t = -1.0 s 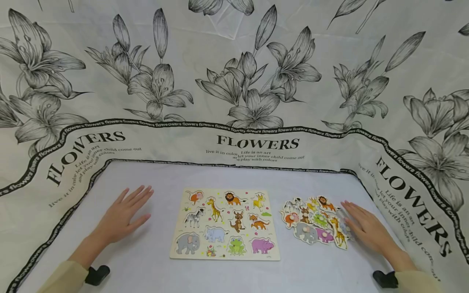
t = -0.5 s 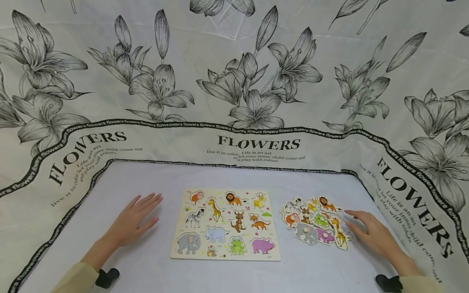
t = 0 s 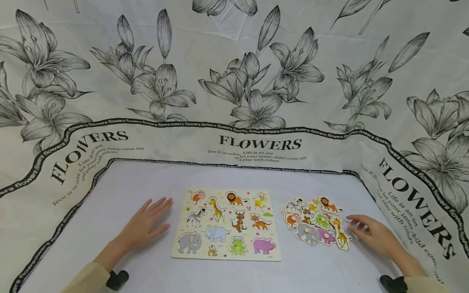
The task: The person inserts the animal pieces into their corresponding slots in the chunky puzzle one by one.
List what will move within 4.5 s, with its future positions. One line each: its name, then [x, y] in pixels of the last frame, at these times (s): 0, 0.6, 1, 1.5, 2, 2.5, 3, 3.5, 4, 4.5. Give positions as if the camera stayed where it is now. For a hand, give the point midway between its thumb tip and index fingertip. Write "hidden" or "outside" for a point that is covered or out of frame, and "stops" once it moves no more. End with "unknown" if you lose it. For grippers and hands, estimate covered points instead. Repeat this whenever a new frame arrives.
left hand: [180, 213] [187, 219] [190, 223] [191, 225] [192, 226] [193, 227] stops

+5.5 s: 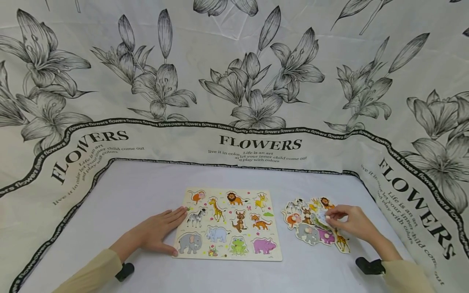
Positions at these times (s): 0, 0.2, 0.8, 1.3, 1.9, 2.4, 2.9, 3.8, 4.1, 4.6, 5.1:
light blue rhino puzzle piece: [325, 216] [320, 216] [308, 217] [300, 216] [290, 216] [279, 219] [267, 221] [243, 225] [237, 228] [226, 235] [217, 235]
right hand: [332, 218] [327, 217] [315, 218] [307, 216] [297, 217] [286, 219] [275, 220] [252, 224] [246, 229] [235, 233] [226, 234]

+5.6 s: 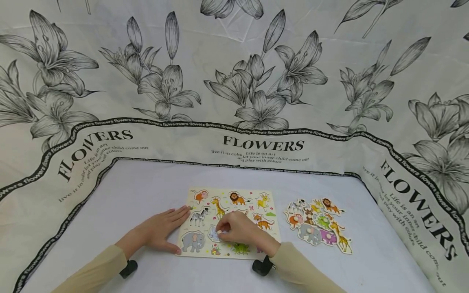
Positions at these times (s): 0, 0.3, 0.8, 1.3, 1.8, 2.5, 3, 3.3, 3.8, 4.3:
right hand: [225, 233] [225, 232] [224, 232] [230, 227] [244, 221] [269, 219] [292, 212] [300, 212] [302, 215] [301, 217]

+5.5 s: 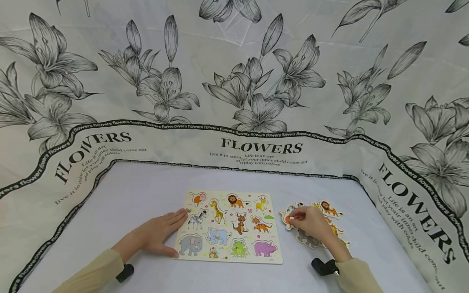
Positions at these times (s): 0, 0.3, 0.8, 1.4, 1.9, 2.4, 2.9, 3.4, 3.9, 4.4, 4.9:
orange-pink flamingo puzzle piece: [289, 221] [285, 218] [272, 219] [259, 215] [246, 210] [232, 207] [221, 205] [210, 201] [200, 198] stops
right hand: [296, 218] [293, 216] [280, 216] [266, 213] [253, 208] [240, 205] [229, 202] [217, 199] [209, 195] [206, 195] [205, 195]

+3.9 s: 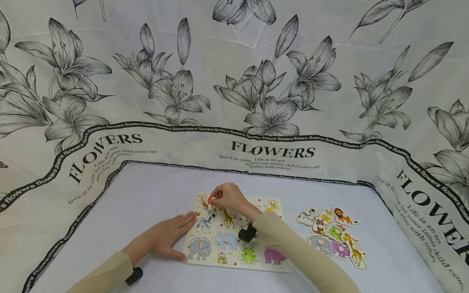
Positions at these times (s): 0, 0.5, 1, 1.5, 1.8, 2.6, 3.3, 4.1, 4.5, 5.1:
right hand: [218, 198] [215, 198] [214, 198] [214, 199] [213, 199] [214, 200] [218, 197] [230, 193] [240, 191] [258, 189]

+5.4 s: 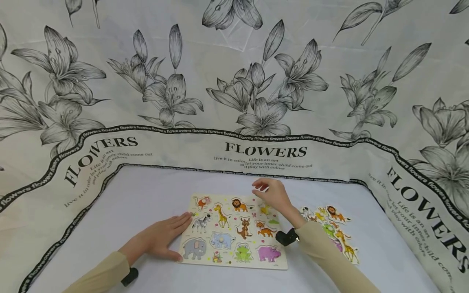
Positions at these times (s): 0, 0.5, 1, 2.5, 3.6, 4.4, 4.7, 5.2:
black and white zebra puzzle piece: [299, 215] [299, 215] [299, 215] [299, 215] [298, 216] [297, 215] [294, 214] [287, 214]
right hand: [259, 188] [276, 188] [291, 190] [309, 207] [307, 212] [306, 209] [303, 208] [296, 208]

